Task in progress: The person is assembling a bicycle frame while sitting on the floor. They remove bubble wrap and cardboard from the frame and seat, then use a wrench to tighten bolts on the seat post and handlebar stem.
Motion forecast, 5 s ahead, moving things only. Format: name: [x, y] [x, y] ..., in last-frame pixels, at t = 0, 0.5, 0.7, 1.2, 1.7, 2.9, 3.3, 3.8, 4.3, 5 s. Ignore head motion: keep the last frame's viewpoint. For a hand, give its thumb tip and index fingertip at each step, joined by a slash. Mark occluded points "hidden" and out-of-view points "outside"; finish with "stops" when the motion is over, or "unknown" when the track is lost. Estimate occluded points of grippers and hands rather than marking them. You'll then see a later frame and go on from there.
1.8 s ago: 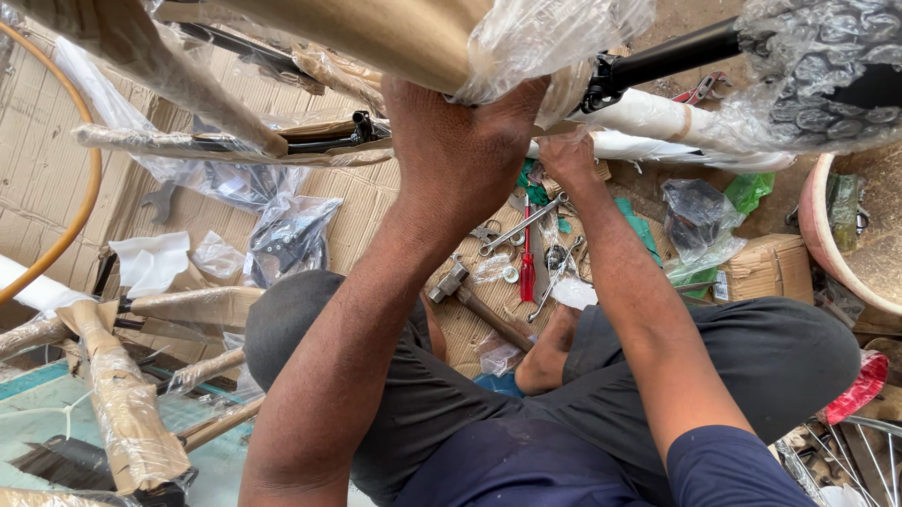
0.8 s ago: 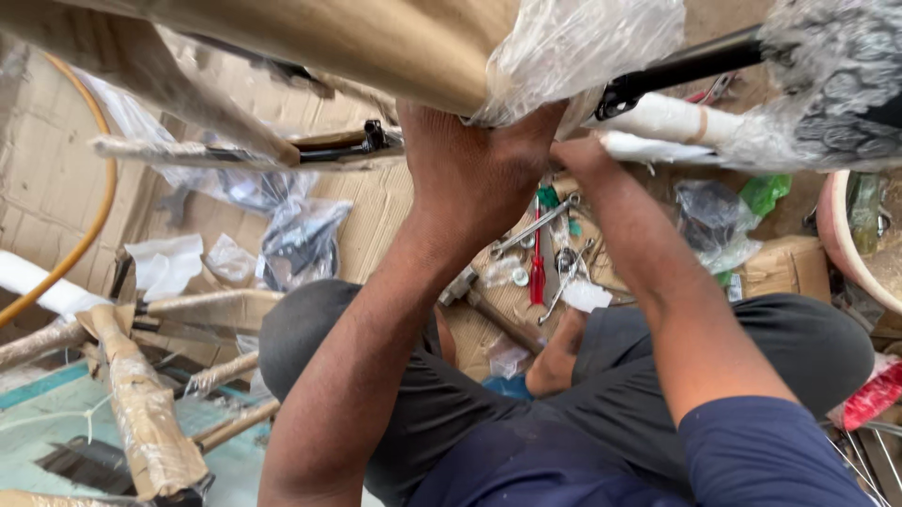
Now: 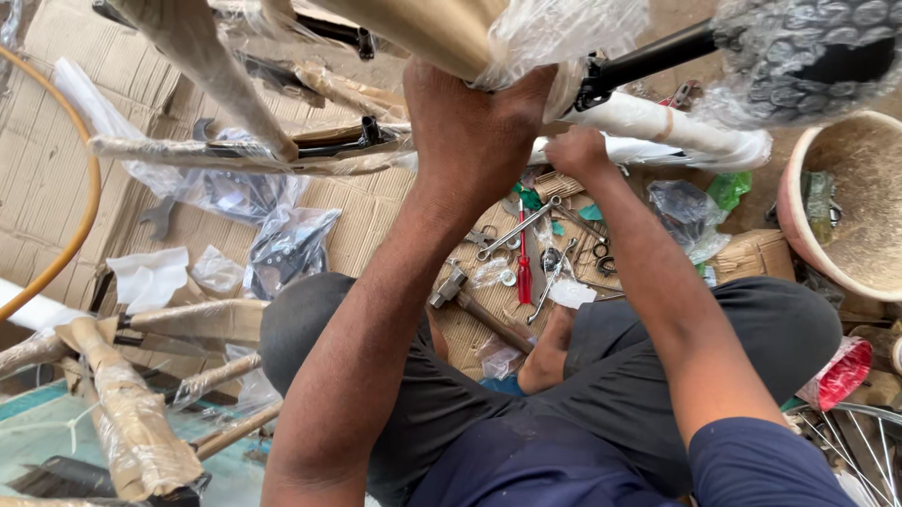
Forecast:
wrapped bicycle frame with saddle and rear rack: [567, 87] [571, 79] [580, 77] [576, 86] [572, 81] [574, 89] [580, 84] [584, 77] [570, 91] [584, 77]
red Y-shaped socket wrench: hidden [569, 136] [567, 135] [567, 136] [567, 136] [559, 163] [547, 180] [547, 173] [554, 170] [554, 188]
left hand: [549, 58]/[541, 47] [549, 54]/[538, 49] [551, 53]/[541, 51] [541, 62]/[538, 56] [546, 66]/[539, 58] [543, 66]/[544, 60] [537, 60]/[535, 49] [536, 56]/[532, 52] [534, 76]/[524, 59] [541, 67]/[534, 46]
right hand: [548, 138]/[556, 137] [559, 142]/[569, 141] [561, 142]/[570, 142] [553, 152]/[553, 147] [556, 147]/[561, 140] [560, 165]/[563, 152] [552, 185]/[551, 143] [555, 175]/[549, 135] [566, 175]/[553, 139] [561, 189]/[556, 161]

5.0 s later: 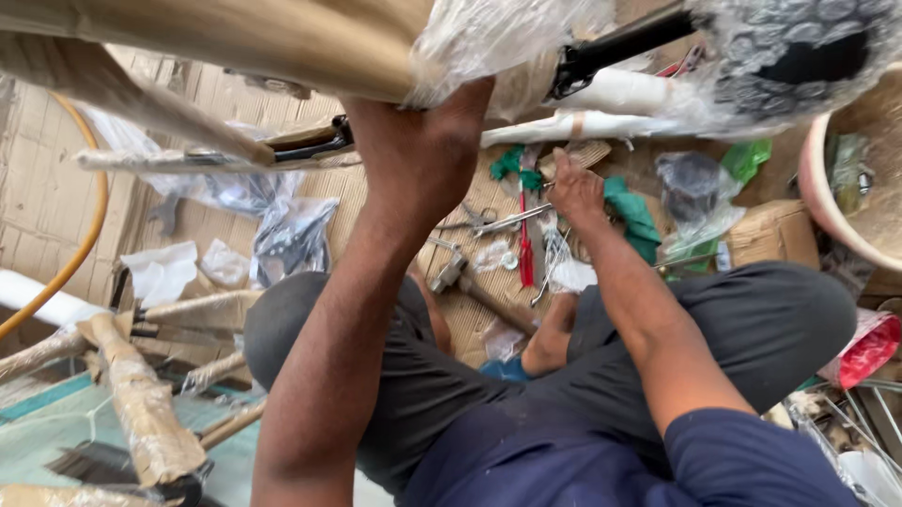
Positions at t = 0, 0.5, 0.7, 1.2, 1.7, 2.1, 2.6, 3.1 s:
wrapped bicycle frame with saddle and rear rack: [533, 82] [533, 84] [541, 73] [536, 76] [539, 85] [536, 77] [542, 76] [512, 83]
red Y-shaped socket wrench: [552, 180] [555, 170] [556, 166] [564, 162] [562, 166] [555, 173] [557, 194] [560, 222]
left hand: [487, 74]/[478, 52] [472, 63]/[467, 51] [485, 66]/[476, 54] [485, 71]/[463, 56] [485, 81]/[453, 60] [480, 69]/[456, 51] [460, 60]/[447, 40] [392, 66]/outside
right hand: [559, 181]/[554, 152] [555, 188]/[546, 158] [555, 181]/[550, 151] [564, 174]/[561, 126] [563, 170]/[556, 133] [560, 175]/[555, 133] [549, 170]/[559, 144] [570, 243]/[562, 232]

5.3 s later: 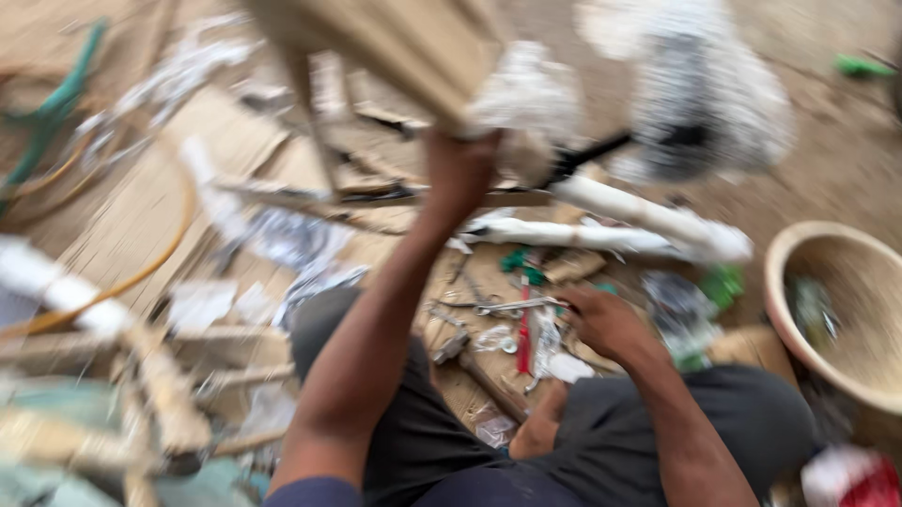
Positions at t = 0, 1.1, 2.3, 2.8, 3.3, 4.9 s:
wrapped bicycle frame with saddle and rear rack: [533, 158] [525, 180] [488, 162] [490, 160] [491, 159] hidden
red Y-shaped socket wrench: [572, 306] [573, 289] [571, 301] [555, 308] [539, 300] [504, 290]
left hand: [497, 138]/[493, 136] [510, 116]/[494, 106] [416, 99]/[422, 107] [363, 104]/[376, 109] [336, 99]/[354, 104] unknown
right hand: [568, 316]/[554, 293] [557, 312]/[547, 288] [551, 316]/[545, 298] [554, 318]/[546, 304] [565, 322]/[549, 312] [555, 318]/[544, 298]

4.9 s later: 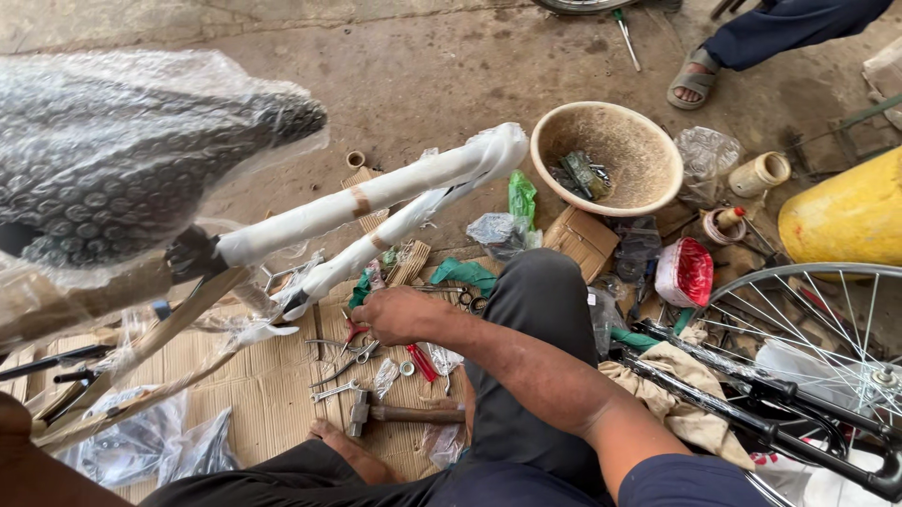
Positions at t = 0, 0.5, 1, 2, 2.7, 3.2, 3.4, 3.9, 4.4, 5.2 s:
wrapped bicycle frame with saddle and rear rack: hidden [159, 269] [157, 273] [151, 270] [155, 268] [136, 294] [134, 299] [109, 307] [80, 329] [128, 298]
right hand: [379, 329]/[362, 319] [377, 330]/[354, 316] [377, 332]/[360, 322] [377, 332]/[356, 317] [372, 316]/[362, 307] [401, 216]/[388, 159] [388, 213]/[381, 163] [372, 205]/[372, 193] [340, 206]/[351, 203] [367, 205]/[366, 195]

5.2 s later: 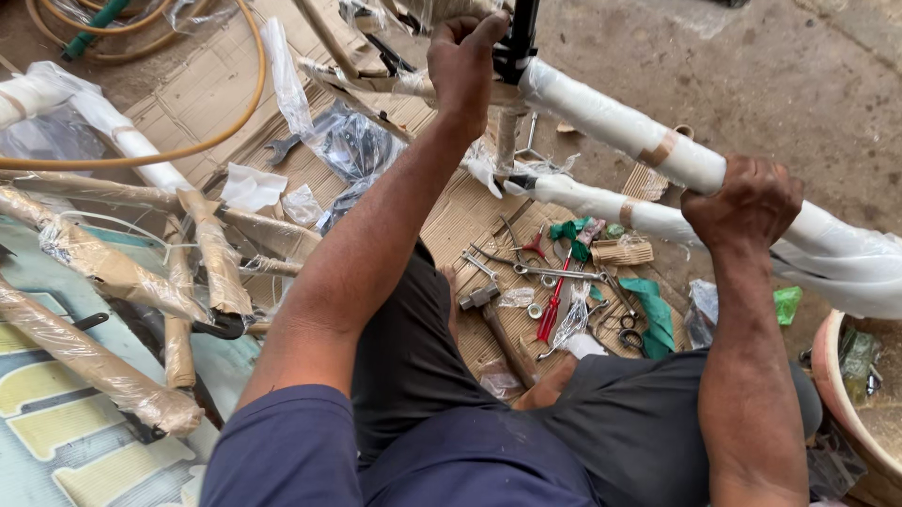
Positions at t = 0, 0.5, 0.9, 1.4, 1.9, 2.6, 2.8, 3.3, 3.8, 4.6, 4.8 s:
wrapped bicycle frame with saddle and rear rack: [500, 68] [491, 52] [495, 53] [497, 57] [497, 67] [508, 100] [513, 107] [569, 127] [611, 144] [594, 163] [598, 156]
left hand: [504, 27]/[480, 19] [419, 2]/[410, 10] outside outside [497, 26]/[494, 6] [522, 53]/[520, 58] [529, 64]/[527, 74] [565, 72]/[563, 93] [603, 106]/[596, 123] [558, 95]/[559, 111] [555, 99]/[556, 114]
right hand: [715, 188]/[725, 180] [714, 182]/[726, 175] [711, 179]/[728, 175] [711, 180]/[730, 177] [708, 185]/[728, 179] [713, 206]/[730, 191] [722, 206]/[737, 185] outside outside [589, 175]/[613, 167] [593, 164]/[615, 164]

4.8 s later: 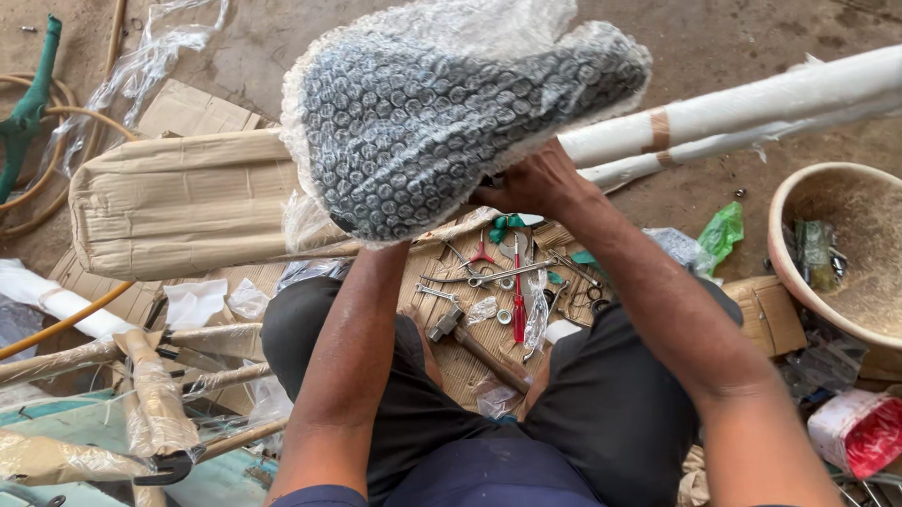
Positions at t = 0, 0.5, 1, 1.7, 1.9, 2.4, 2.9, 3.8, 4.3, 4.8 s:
wrapped bicycle frame with saddle and rear rack: [472, 176] [461, 179] [466, 178] [466, 168] [453, 168] [457, 168] [460, 167] [459, 160] [477, 166] [472, 163]
left hand: [413, 142]/[422, 153] [406, 147]/[419, 157] [407, 141]/[423, 151] [412, 132]/[432, 147] [433, 137]/[447, 157] [452, 139]/[463, 165] [450, 140]/[463, 159] [458, 128]/[462, 144] [437, 123]/[447, 133] [441, 126]/[450, 137]
right hand: [468, 187]/[490, 178] [465, 190]/[479, 174] [470, 190]/[487, 177] [467, 191]/[491, 179] [450, 197]/[475, 176] [449, 196]/[477, 171] [450, 197]/[477, 173] [458, 180]/[472, 163] [470, 189]/[487, 172] [469, 182]/[486, 167]

